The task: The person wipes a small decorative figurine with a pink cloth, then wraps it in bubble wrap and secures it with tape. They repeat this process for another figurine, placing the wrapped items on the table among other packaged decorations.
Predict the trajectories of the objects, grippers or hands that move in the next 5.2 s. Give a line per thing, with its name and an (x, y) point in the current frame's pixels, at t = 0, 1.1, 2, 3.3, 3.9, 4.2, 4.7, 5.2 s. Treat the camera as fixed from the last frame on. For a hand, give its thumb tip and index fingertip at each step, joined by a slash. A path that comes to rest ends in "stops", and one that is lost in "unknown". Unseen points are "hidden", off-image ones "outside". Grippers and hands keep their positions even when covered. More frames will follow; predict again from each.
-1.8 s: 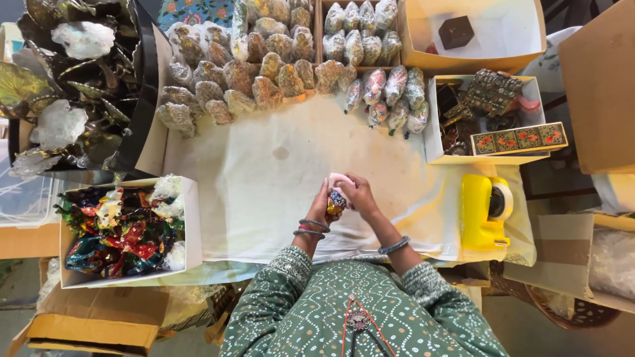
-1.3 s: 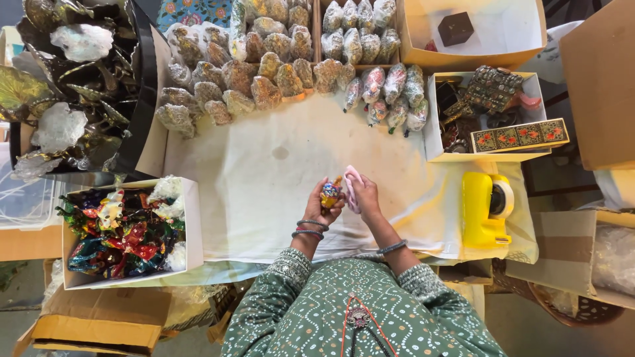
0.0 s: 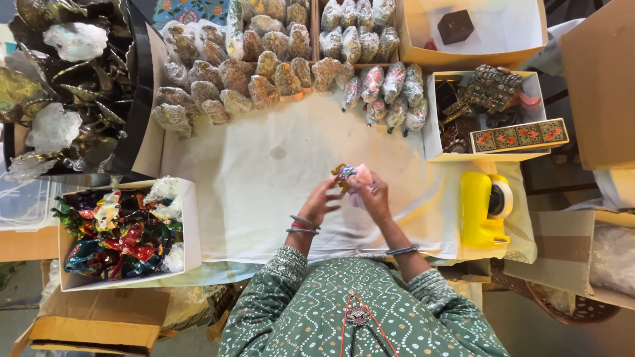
gold painted elephant figurine: (344, 176) (330, 174) (332, 186) (331, 194) (340, 201) (334, 195) (346, 177) (343, 183)
pink cloth: (360, 181) (356, 188) (344, 184) (349, 193) (352, 188) (354, 177) (350, 180) (355, 197)
left hand: (331, 178)/(339, 180) (316, 172)/(320, 162) (324, 169)/(340, 177) (329, 178)/(340, 193) (333, 174)/(349, 190) (322, 173)/(346, 180) (333, 177)/(339, 183) (332, 174)/(345, 178)
right hand: (352, 180)/(353, 175) (356, 196)/(356, 182) (345, 178)/(340, 174) (348, 195)/(345, 186) (351, 180)/(344, 180) (352, 171)/(353, 168) (348, 178)/(356, 167) (353, 176)/(350, 172)

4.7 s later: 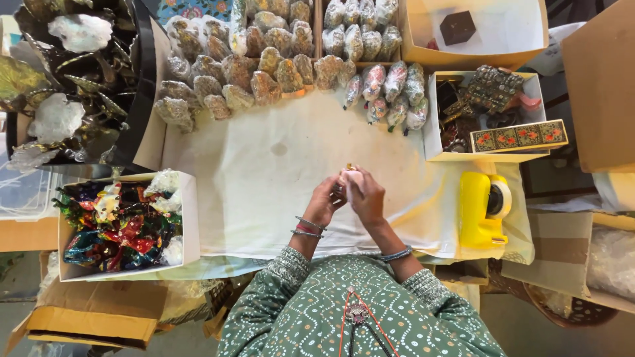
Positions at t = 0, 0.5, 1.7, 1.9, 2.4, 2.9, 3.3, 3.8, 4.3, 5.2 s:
gold painted elephant figurine: (346, 176) (343, 181) (331, 171) (330, 173) (338, 189) (334, 181) (334, 175) (337, 178) (332, 167) (314, 177)
pink cloth: (350, 178) (355, 195) (340, 196) (366, 183) (347, 185) (343, 182) (359, 182) (357, 181) (359, 167) (321, 159)
left hand: (333, 176)/(339, 182) (331, 172)/(345, 176) (327, 173)/(324, 168) (318, 171)/(326, 171) (333, 176)/(341, 182) (326, 171)/(337, 183) (323, 166)/(341, 173) (335, 173)/(340, 176) (330, 167)/(328, 170) (317, 179)/(317, 171)
right hand: (349, 177)/(357, 165) (353, 175)/(350, 171) (334, 203)/(335, 177) (367, 175)/(380, 168) (344, 188)/(348, 172) (340, 181)/(344, 164) (358, 177)/(359, 172) (356, 173)/(355, 172) (359, 189)/(365, 163) (321, 176)/(317, 161)

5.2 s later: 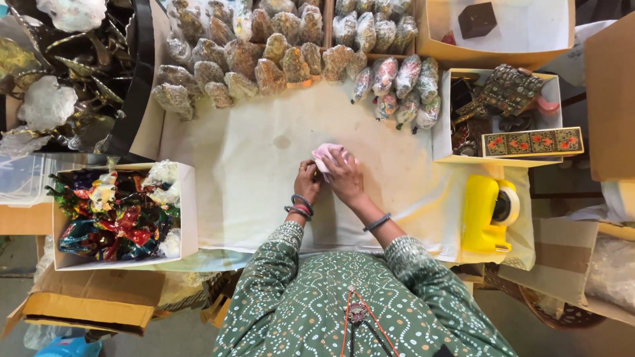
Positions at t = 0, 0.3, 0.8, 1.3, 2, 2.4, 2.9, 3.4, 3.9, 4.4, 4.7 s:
gold painted elephant figurine: (319, 172) (319, 168) (329, 161) (324, 161) (330, 160) (325, 152) (331, 152) (330, 153) (322, 158) stops
pink cloth: (326, 155) (325, 152) (350, 169) (337, 156) (338, 183) (358, 170) (341, 162) (351, 169) (324, 146) (337, 176) (333, 156)
left hand: (321, 174)/(321, 166) (324, 173)/(322, 165) (323, 176)/(321, 161) (323, 176)/(321, 161) (324, 175)/(320, 162) (321, 159)/(322, 157) (328, 157)/(324, 153) (329, 164)/(323, 147) (324, 159)/(323, 154) stops
right hand: (326, 172)/(323, 156) (325, 165)/(324, 152) (357, 183)/(354, 165) (340, 165)/(334, 150) (338, 196)/(335, 180) (361, 173)/(361, 168) (344, 160)/(343, 150) (359, 174)/(353, 161) (327, 152)/(321, 137) (342, 188)/(333, 171) (340, 168)/(333, 152)

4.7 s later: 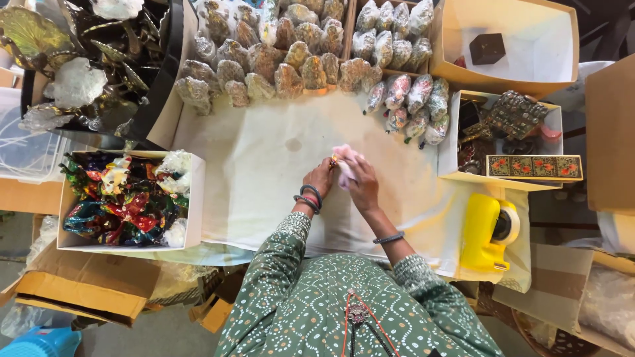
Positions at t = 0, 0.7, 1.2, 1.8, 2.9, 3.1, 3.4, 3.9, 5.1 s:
gold painted elephant figurine: (335, 160) (336, 158) (340, 164) (339, 184) (352, 181) (346, 176) (346, 177) (346, 178) (342, 172)
pink cloth: (345, 163) (345, 153) (350, 175) (351, 177) (376, 169) (377, 161) (351, 176) (360, 169) (352, 185)
left hand: (332, 168)/(331, 161) (332, 166)/(331, 158) (334, 164)/(338, 162) (333, 164)/(340, 174) (339, 164)/(347, 179) (328, 159)/(344, 174) (329, 163)/(341, 171) (333, 161)/(344, 175) (342, 167)/(335, 170)
right hand: (351, 175)/(345, 158) (346, 146)/(343, 143) (342, 177)/(350, 170) (354, 187)/(350, 168) (383, 159)/(378, 163) (374, 168)/(378, 172) (347, 191)/(347, 169) (360, 173)/(359, 168) (349, 197)/(350, 187)

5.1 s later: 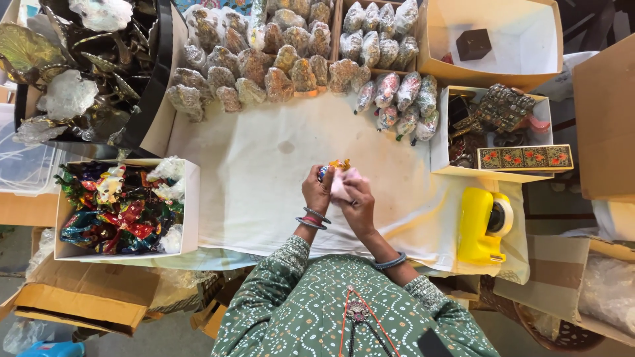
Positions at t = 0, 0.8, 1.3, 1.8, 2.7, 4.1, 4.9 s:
gold painted elephant figurine: (333, 171) (332, 184) (338, 200) (340, 197) (343, 191) (341, 186) (330, 182)
pink cloth: (343, 183) (357, 182) (336, 169) (337, 198) (355, 181) (359, 182) (346, 181)
left hand: (333, 166)/(327, 169) (313, 162)/(326, 166) (323, 166)/(330, 163) (316, 167)/(335, 170) (340, 174)/(347, 188) (329, 169)/(345, 180) (322, 166)/(343, 167)
right hand: (341, 195)/(342, 186) (344, 190)/(352, 184) (336, 174)/(336, 164) (341, 211)/(330, 199) (355, 184)/(353, 172) (353, 180)/(353, 173) (340, 199)/(339, 174)

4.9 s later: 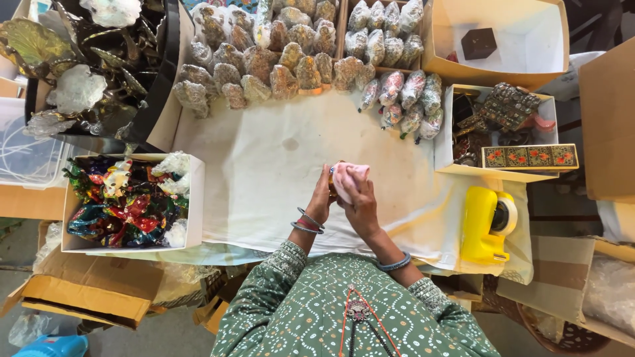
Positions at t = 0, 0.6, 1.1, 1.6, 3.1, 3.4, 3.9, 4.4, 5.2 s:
gold painted elephant figurine: (332, 181) (330, 168) (324, 140) (325, 136) (310, 170) stops
pink cloth: (348, 178) (343, 178) (387, 184) (388, 181) (386, 178) (381, 194) (363, 210) stops
white elephant figurine: (174, 165) (174, 165) (174, 165) (174, 165) (174, 165) (174, 165) (174, 165) (203, 180) (241, 185)
left hand: (324, 166)/(345, 167) (321, 165)/(329, 163) (333, 140)/(323, 137) (334, 134)/(322, 135) (326, 343)/(362, 313) (248, 303)/(269, 285) outside/(281, 353) outside/(268, 341) (239, 196)/(231, 186)
right hand: (342, 198)/(341, 174) (340, 194)/(340, 175) (384, 193)/(387, 179) (380, 196)/(385, 184) (392, 178)/(398, 163) (361, 170)/(371, 152) (219, 199)/(201, 191) (223, 178)/(217, 170) (251, 193)/(249, 170)

